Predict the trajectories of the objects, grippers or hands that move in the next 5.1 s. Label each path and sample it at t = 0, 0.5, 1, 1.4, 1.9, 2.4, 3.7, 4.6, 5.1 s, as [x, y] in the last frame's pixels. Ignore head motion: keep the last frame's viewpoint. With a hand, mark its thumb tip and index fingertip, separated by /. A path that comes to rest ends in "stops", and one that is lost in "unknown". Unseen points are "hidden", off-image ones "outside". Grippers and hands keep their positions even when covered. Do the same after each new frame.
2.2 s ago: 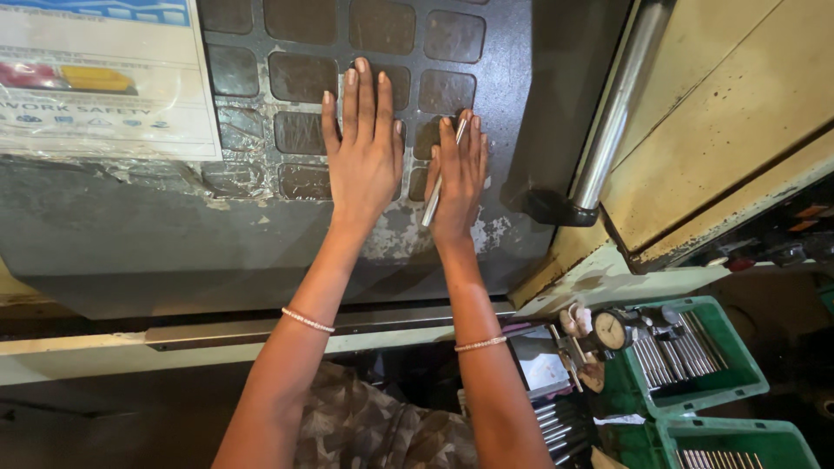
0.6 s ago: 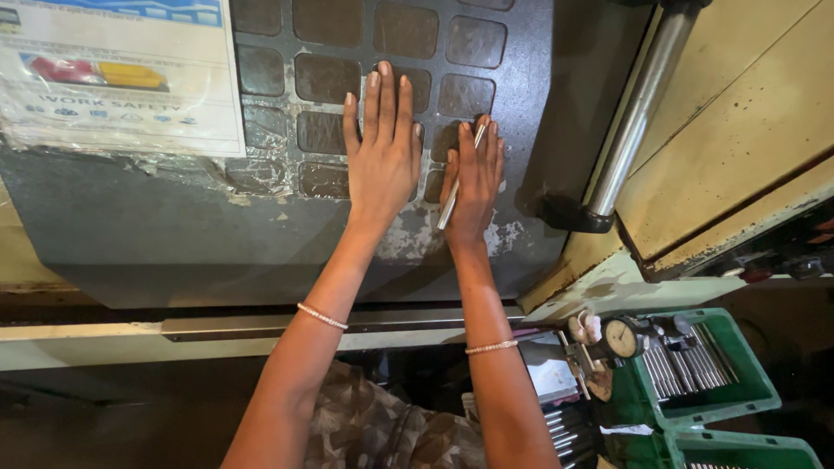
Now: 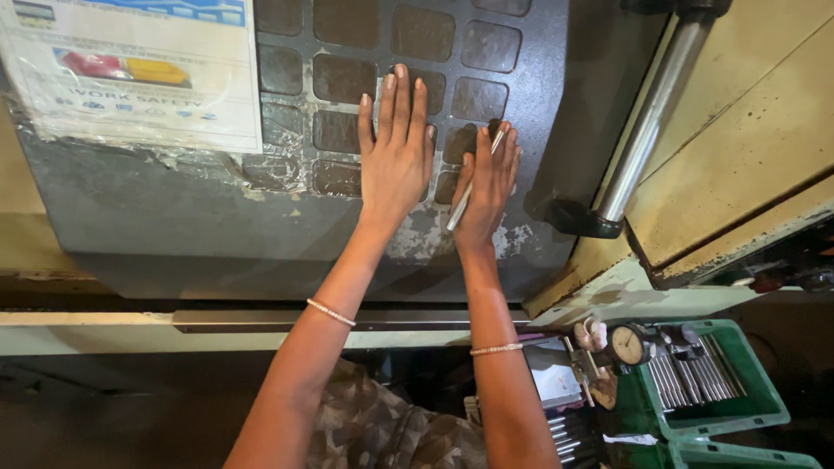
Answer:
right hand: [467, 156]/[484, 128] [467, 154]/[484, 129] [466, 156]/[482, 129] [465, 156]/[482, 129] [466, 156]/[481, 128] [466, 157]/[481, 130] [465, 159]/[480, 133] [481, 161]/[503, 138] [472, 165]/[492, 143]

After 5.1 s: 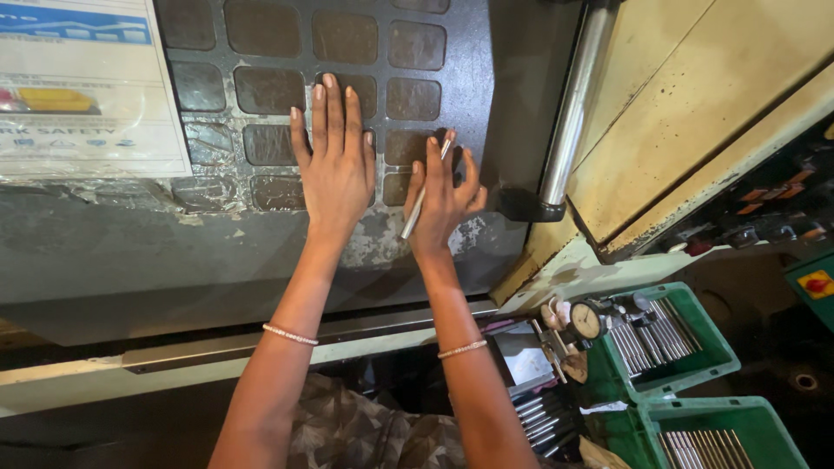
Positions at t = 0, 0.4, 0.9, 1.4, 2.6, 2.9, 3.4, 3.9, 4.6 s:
thin steel rod: [426, 189] [425, 189] [424, 190] [425, 187] [426, 189] [426, 188] [425, 189] [470, 243] [544, 311]
left hand: [366, 135]/[346, 90] [368, 134]/[347, 90] [368, 134]/[348, 89] [369, 135]/[347, 91] [369, 135]/[348, 92] [368, 136]/[349, 92] [368, 135]/[347, 91] [382, 131]/[359, 87] [600, 133]/[579, 152]
right hand: [417, 163]/[434, 140] [417, 162]/[433, 136] [417, 164]/[434, 140] [418, 164]/[433, 138] [418, 164]/[435, 137] [418, 164]/[435, 138] [418, 164]/[433, 139] [451, 214]/[460, 199] [537, 293]/[536, 292]

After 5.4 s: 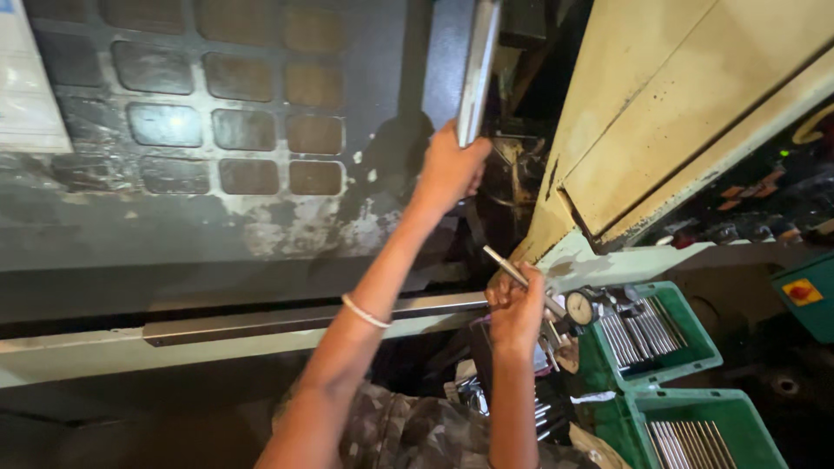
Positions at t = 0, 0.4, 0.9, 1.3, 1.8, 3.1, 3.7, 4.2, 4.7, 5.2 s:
grey sliding machine door with window grid: [164, 125] outside outside outside outside outside outside outside outside outside
thin steel rod: [524, 280] [480, 264] [437, 245] [384, 223] [287, 157] hidden [251, 117] [250, 117] [239, 117] [246, 117]
thin steel rod: hidden hidden [257, 118] [257, 118] [257, 118] [259, 121] [296, 145] [290, 136] [273, 142] [281, 185]
left hand: [484, 141]/[478, 140] [362, 133]/[354, 134] [198, 123]/[195, 124] [91, 96]/[84, 108] [31, 32]/outside [50, 32]/[11, 43] [43, 29]/[0, 43] [42, 33]/[1, 48] [35, 30]/outside [74, 75]/[26, 38]
right hand: [528, 265]/[519, 272] [486, 248]/[478, 251] [444, 230]/[435, 236] [398, 205]/[385, 216] [291, 116]/[285, 130] [256, 100]/[256, 111] [275, 116]/[279, 118] [273, 117]/[277, 116] [265, 100]/[262, 107] [269, 141]/[270, 148]

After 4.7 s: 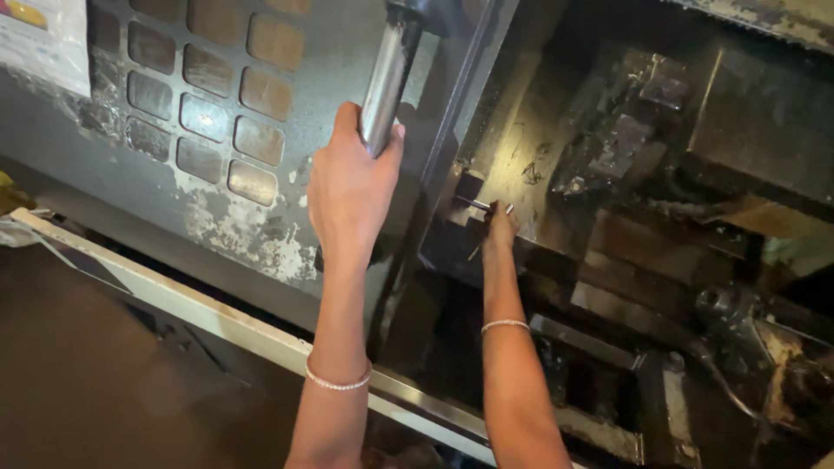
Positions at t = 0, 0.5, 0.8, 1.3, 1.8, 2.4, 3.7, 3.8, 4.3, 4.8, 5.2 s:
grey sliding machine door with window grid: [150, 94] [149, 94] [148, 96] [193, 118] [342, 182] [509, 248] [567, 273] [565, 271] [564, 272] [568, 275] [578, 281]
thin steel rod: [491, 232] [482, 276] [498, 316] [543, 381] outside outside outside outside outside outside outside
left hand: [397, 126]/[364, 132] [409, 171]/[387, 130] [391, 206]/[392, 185] [468, 238]/[459, 219] [680, 322]/[654, 295] outside outside outside outside outside outside
right hand: [498, 190]/[494, 195] [488, 229]/[485, 235] [502, 270]/[503, 276] [531, 334]/[538, 335] [678, 440]/[674, 458] outside outside outside outside outside outside

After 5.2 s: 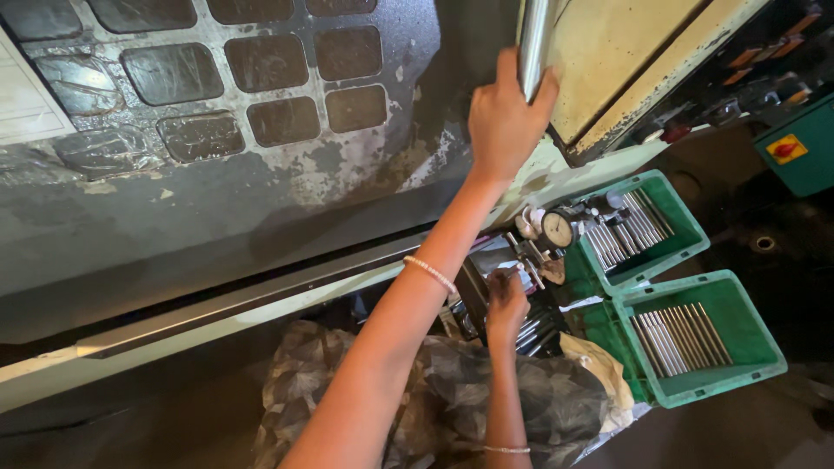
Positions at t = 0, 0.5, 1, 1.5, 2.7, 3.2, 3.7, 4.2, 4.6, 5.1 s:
thin steel rod: [509, 274] [520, 260] [521, 256] [546, 263] [495, 279] [503, 267] [474, 276] [467, 278] [504, 285] [445, 305]
dark metal snap gauge: hidden hidden [443, 273] [460, 269] [459, 276] [466, 283] [449, 292] [443, 304] [456, 284] [435, 275]
left hand: [552, 73]/[526, 60] [478, 216]/[482, 209] [452, 273]/[453, 266] [475, 270]/[476, 265] [434, 268]/[444, 262] [451, 267]/[459, 284] [446, 262]/[440, 298] [452, 269]/[465, 283] [451, 260]/[458, 275] [417, 247]/[433, 250]
right hand: [494, 281]/[497, 274] [501, 265]/[506, 265] [509, 259]/[511, 256] [538, 261]/[541, 252] [477, 274]/[475, 271] [484, 270]/[477, 270] [485, 283]/[480, 277] [478, 291]/[477, 286] [477, 286]/[482, 289] [438, 313]/[444, 293]

